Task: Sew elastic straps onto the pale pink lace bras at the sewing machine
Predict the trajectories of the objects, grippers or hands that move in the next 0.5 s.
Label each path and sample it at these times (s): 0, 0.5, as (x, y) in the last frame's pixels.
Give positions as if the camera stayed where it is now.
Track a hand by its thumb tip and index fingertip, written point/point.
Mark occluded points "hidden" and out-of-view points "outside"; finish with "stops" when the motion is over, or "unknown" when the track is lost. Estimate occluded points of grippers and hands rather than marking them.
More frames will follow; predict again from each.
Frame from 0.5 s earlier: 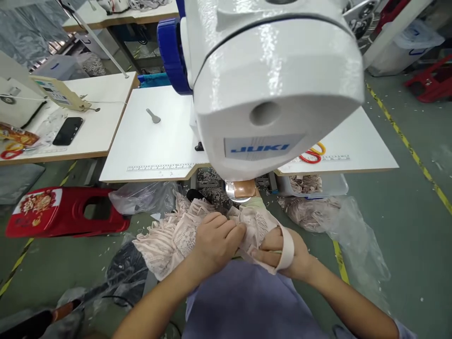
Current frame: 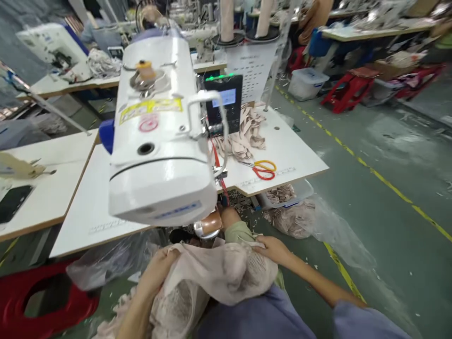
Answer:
pale pink lace bra: (215, 273) (245, 277)
left hand: (187, 249)/(194, 263) (246, 255)/(244, 262)

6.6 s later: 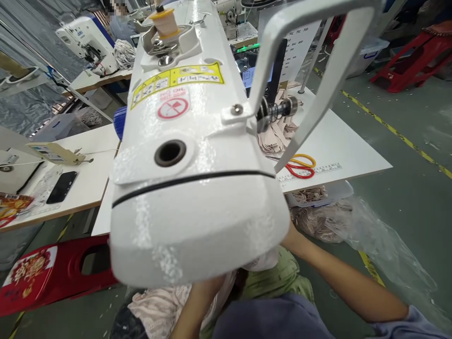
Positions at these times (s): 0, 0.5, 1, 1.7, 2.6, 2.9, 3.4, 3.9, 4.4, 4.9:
pale pink lace bra: (258, 264) (248, 255) (249, 252) (247, 260) (259, 273) (252, 261) (230, 257) (234, 259) (226, 264) (240, 259)
pale pink elastic strap: hidden hidden hidden (163, 243) (241, 256) (241, 245) (241, 230) (253, 225) (252, 241) (259, 253)
left hand: (224, 237)/(223, 221) (229, 242)/(220, 242) (221, 235)/(219, 229) (102, 228)/(100, 243) (243, 261)/(243, 273) (261, 281)/(268, 273) (298, 240)/(290, 225) (280, 233)/(276, 224) (245, 258)/(247, 255) (257, 278)/(255, 278)
right hand: (249, 210)/(248, 207) (256, 247)/(246, 223) (272, 239)/(263, 234) (286, 250)/(290, 260) (244, 256)/(250, 265) (259, 229)/(258, 234) (240, 257)/(245, 244) (269, 245)/(264, 243) (250, 257)/(244, 261) (256, 265)/(258, 269)

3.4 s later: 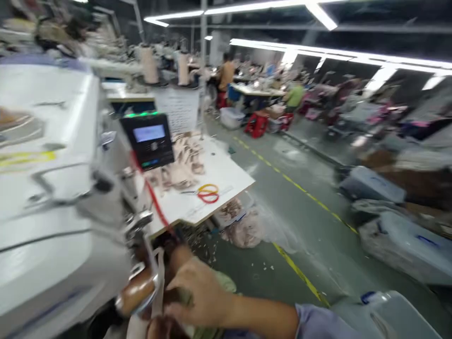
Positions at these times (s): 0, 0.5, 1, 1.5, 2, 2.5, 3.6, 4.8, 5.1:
pale pink lace bra: (145, 325) (147, 321) (134, 338) (158, 317) (157, 317) (156, 318) (149, 325) outside (105, 326)
pale pink elastic strap: (160, 278) (171, 265) (167, 285) (179, 294) hidden hidden (171, 301) outside (153, 330)
left hand: (212, 258)/(207, 247) (194, 260)/(193, 252) (159, 311)/(164, 306) (175, 326)/(177, 328) unknown
right hand: (160, 314)/(167, 294) (191, 278)/(185, 279) (166, 305)/(159, 315) (179, 311)/(179, 315) unknown

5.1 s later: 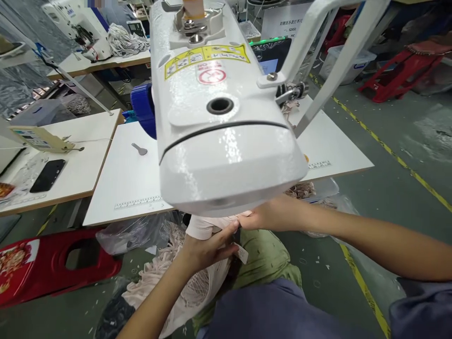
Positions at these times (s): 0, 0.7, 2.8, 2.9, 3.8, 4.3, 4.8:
pale pink lace bra: (210, 229) (213, 236) (246, 247) (246, 245) (249, 245) (233, 257) (233, 249)
pale pink elastic strap: (242, 251) (246, 246) (251, 245) (251, 244) (270, 212) (244, 256) (241, 259)
left hand: (233, 242)/(236, 223) (231, 235)/(240, 214) (233, 239)/(239, 216) (233, 238)/(239, 214) (279, 288)/(268, 251) (243, 236)/(244, 254) (238, 237)/(242, 252)
right hand: (244, 217)/(256, 215) (243, 208)/(239, 214) unknown

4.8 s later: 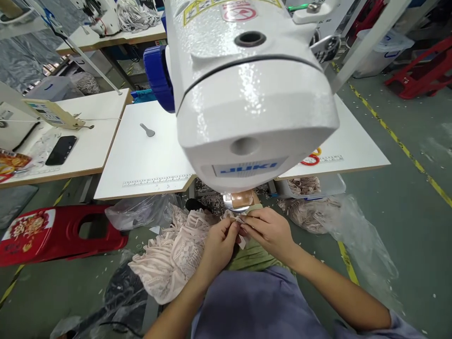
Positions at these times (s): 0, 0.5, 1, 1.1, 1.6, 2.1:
pale pink lace bra: (234, 231) (237, 232) (231, 231) (229, 232) (226, 231) (225, 233)
red and yellow scissors: (309, 157) (302, 153) (274, 239) (265, 237) (265, 238) (249, 235)
pale pink elastic strap: (242, 240) (238, 241) (235, 243) (236, 243) (232, 242) (231, 242)
left hand: (240, 220)/(243, 234) (237, 215)/(232, 232) (235, 214)/(233, 227) (237, 216)/(237, 229) (227, 214)/(227, 227) (229, 215)/(226, 231)
right hand: (245, 222)/(240, 220) (304, 152)/(297, 147) (286, 250)/(277, 235) (273, 244)/(264, 231) (278, 249)/(266, 234) (261, 239)/(251, 228)

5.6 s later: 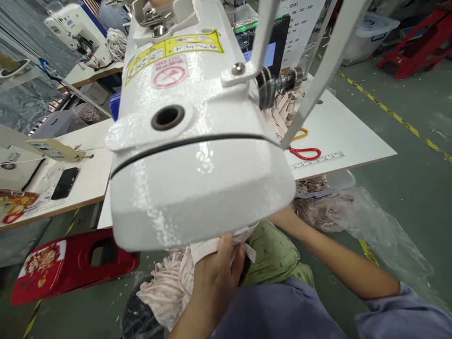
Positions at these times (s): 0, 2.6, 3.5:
pale pink lace bra: (215, 248) (212, 317) hidden
pale pink elastic strap: (250, 252) (232, 290) hidden
left hand: (238, 244)/(231, 218) (199, 305)/(203, 301) (266, 248)/(267, 249)

